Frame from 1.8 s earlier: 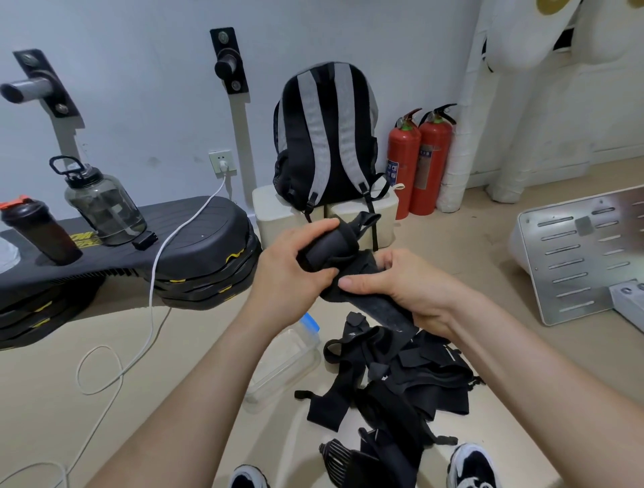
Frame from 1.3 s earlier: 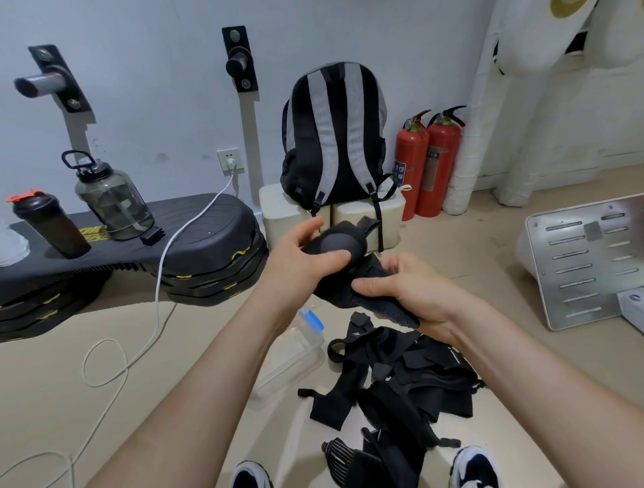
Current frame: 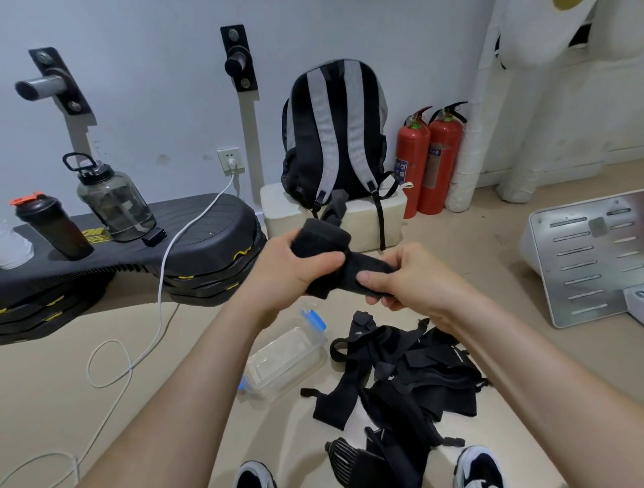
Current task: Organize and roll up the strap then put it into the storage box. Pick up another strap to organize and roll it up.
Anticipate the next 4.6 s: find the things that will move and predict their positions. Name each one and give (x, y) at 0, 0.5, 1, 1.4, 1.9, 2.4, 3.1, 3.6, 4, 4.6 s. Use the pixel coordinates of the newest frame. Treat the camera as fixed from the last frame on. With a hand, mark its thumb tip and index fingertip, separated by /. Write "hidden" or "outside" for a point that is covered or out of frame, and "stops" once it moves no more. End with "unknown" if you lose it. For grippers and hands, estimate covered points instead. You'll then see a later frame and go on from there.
black wrist strap with yellow lettering: (328, 254) (347, 259) (346, 262) (361, 257) (364, 254) (327, 263) (235, 301) (274, 388) (268, 405) (253, 399)
clear storage box with blue latches: (284, 356) (284, 356) (284, 356) (284, 356) (284, 356) (284, 356) (284, 356) (253, 346) (244, 333) (293, 361)
left hand: (343, 257)/(336, 242) (358, 259)/(334, 216) (355, 260)/(343, 222) (352, 278)/(366, 227) (346, 260)/(337, 206) (360, 286)/(343, 253) (268, 320)/(241, 284) (257, 394)/(257, 375) (240, 370)/(235, 350) (243, 401)/(250, 396)
right hand: (358, 276)/(360, 290) (358, 269)/(356, 288) (361, 284)/(363, 301) (373, 301)/(354, 286) (346, 262)/(346, 260) (343, 290)/(339, 281) (263, 334)/(257, 279) (270, 400)/(280, 383) (264, 417)/(268, 390) (354, 389)/(349, 362)

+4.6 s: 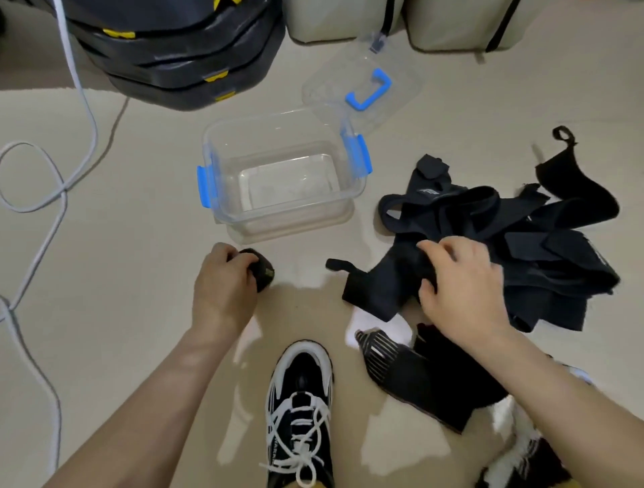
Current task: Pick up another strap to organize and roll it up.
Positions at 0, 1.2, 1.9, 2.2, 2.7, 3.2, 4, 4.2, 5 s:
black wrist strap with yellow lettering: (256, 270) (254, 297) stops
black wraps with grey edges and striped ends: (428, 367) outside hidden outside hidden hidden hidden hidden hidden
plain black wrist strap: (443, 272) outside outside outside hidden hidden hidden hidden hidden
right hand: (424, 284)/(423, 241) outside outside outside unknown

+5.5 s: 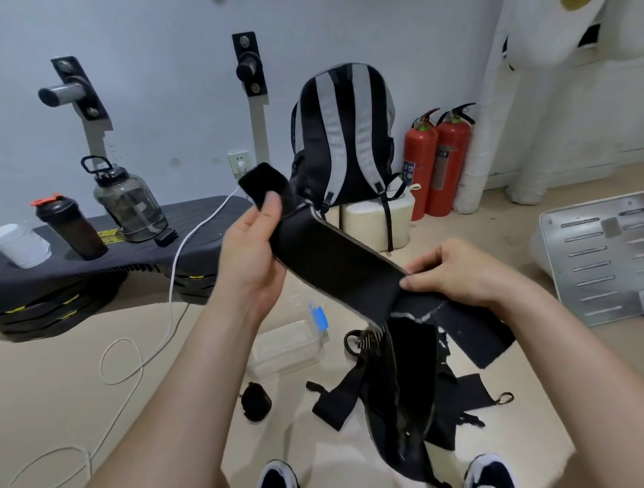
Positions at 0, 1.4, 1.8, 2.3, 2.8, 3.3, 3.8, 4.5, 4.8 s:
black wraps with grey edges and striped ends: (342, 270) (391, 314) (406, 330) (357, 295) (354, 337) (363, 315) (385, 324) (322, 308) (363, 323)
left hand: (280, 196)/(296, 197) (399, 327)/(388, 339) (377, 396)/(361, 402) (326, 227)/(336, 258) (234, 192)/(250, 219) (339, 217)/(353, 238) (295, 212)/(327, 271) (327, 218)/(328, 215) (367, 261)/(371, 267)
right hand: (402, 286)/(399, 290) (390, 232)/(350, 271) (425, 207)/(416, 199) (394, 228)/(390, 241) (413, 230)/(408, 239) (351, 266)/(336, 279) (379, 247)/(353, 257) (456, 214)/(449, 226) (394, 224)/(387, 237)

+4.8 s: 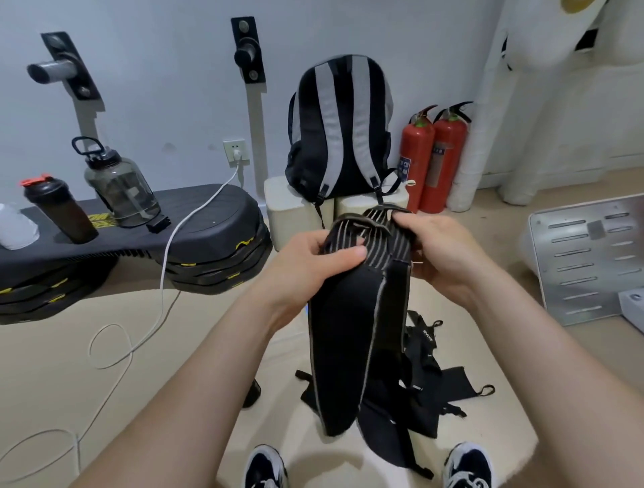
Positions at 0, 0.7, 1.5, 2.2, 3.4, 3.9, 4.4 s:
black wraps with grey edges and striped ends: (354, 312) (358, 291) (354, 288) (345, 299) (395, 339) (350, 321) (371, 313)
left hand: (360, 252)/(364, 257) (351, 233)/(360, 245) (333, 227)/(335, 198) (308, 230)/(304, 202) (396, 304)/(363, 321) (350, 285)/(364, 295) (361, 406)/(354, 401)
right hand: (388, 217)/(381, 230) (367, 220)/(338, 244) (345, 251)/(333, 254) (344, 289)/(327, 299) (379, 294)/(388, 285) (363, 255)/(325, 280) (365, 248)/(362, 233)

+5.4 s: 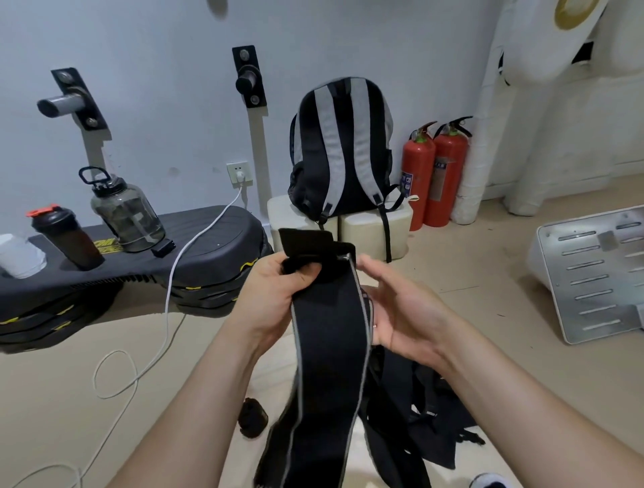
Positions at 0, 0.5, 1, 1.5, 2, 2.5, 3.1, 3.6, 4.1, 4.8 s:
black wraps with grey edges and striped ends: (327, 347) (358, 318) (344, 347) (321, 331) (290, 277) (323, 322) (348, 323) (347, 320) (353, 327) (367, 293)
left hand: (323, 267)/(335, 257) (331, 288)/(331, 276) (308, 257)/(305, 265) (312, 257)/(308, 266) (309, 263)/(307, 265) (285, 244)/(296, 266) (331, 243)/(335, 239) (321, 227)/(338, 235) (309, 226)/(311, 213) (359, 264)/(362, 246)
right hand: (352, 257)/(323, 271) (376, 246)/(360, 275) (333, 265)/(324, 266) (325, 270)/(318, 263) (304, 293)/(304, 289) (300, 304)/(290, 282) (340, 270)/(331, 259) (342, 276)/(331, 264) (343, 283)/(330, 276) (380, 231)/(374, 220)

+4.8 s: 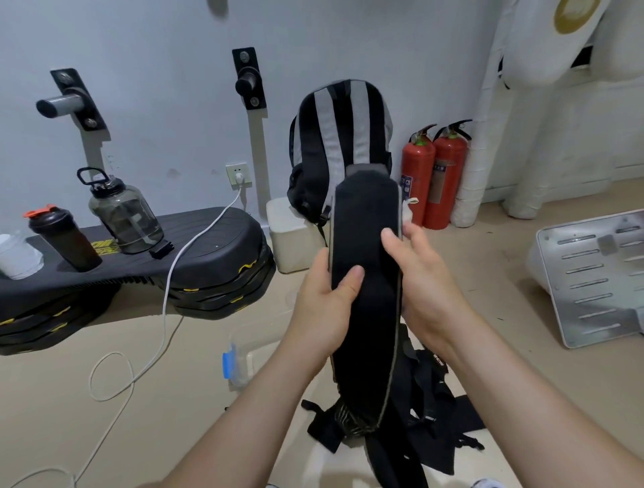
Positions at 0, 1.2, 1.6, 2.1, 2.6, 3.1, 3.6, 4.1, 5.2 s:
black wraps with grey edges and striped ends: (365, 297) (330, 332) (353, 334) (373, 319) (380, 311) (357, 303) (361, 310) (357, 317) (351, 312)
left hand: (358, 267)/(360, 249) (324, 273)/(327, 284) (344, 287)/(348, 282) (338, 335)/(372, 305) (365, 295)/(358, 314) (338, 269)/(346, 279) (338, 299)/(352, 293) (355, 288)/(356, 288) (354, 292)/(352, 282)
right hand: (379, 234)/(373, 223) (336, 324)/(323, 314) (345, 282)/(338, 285) (370, 281)/(369, 279) (377, 271)/(363, 265) (365, 274)/(345, 278) (362, 289)/(381, 255) (364, 288)/(354, 259) (363, 266)/(352, 284)

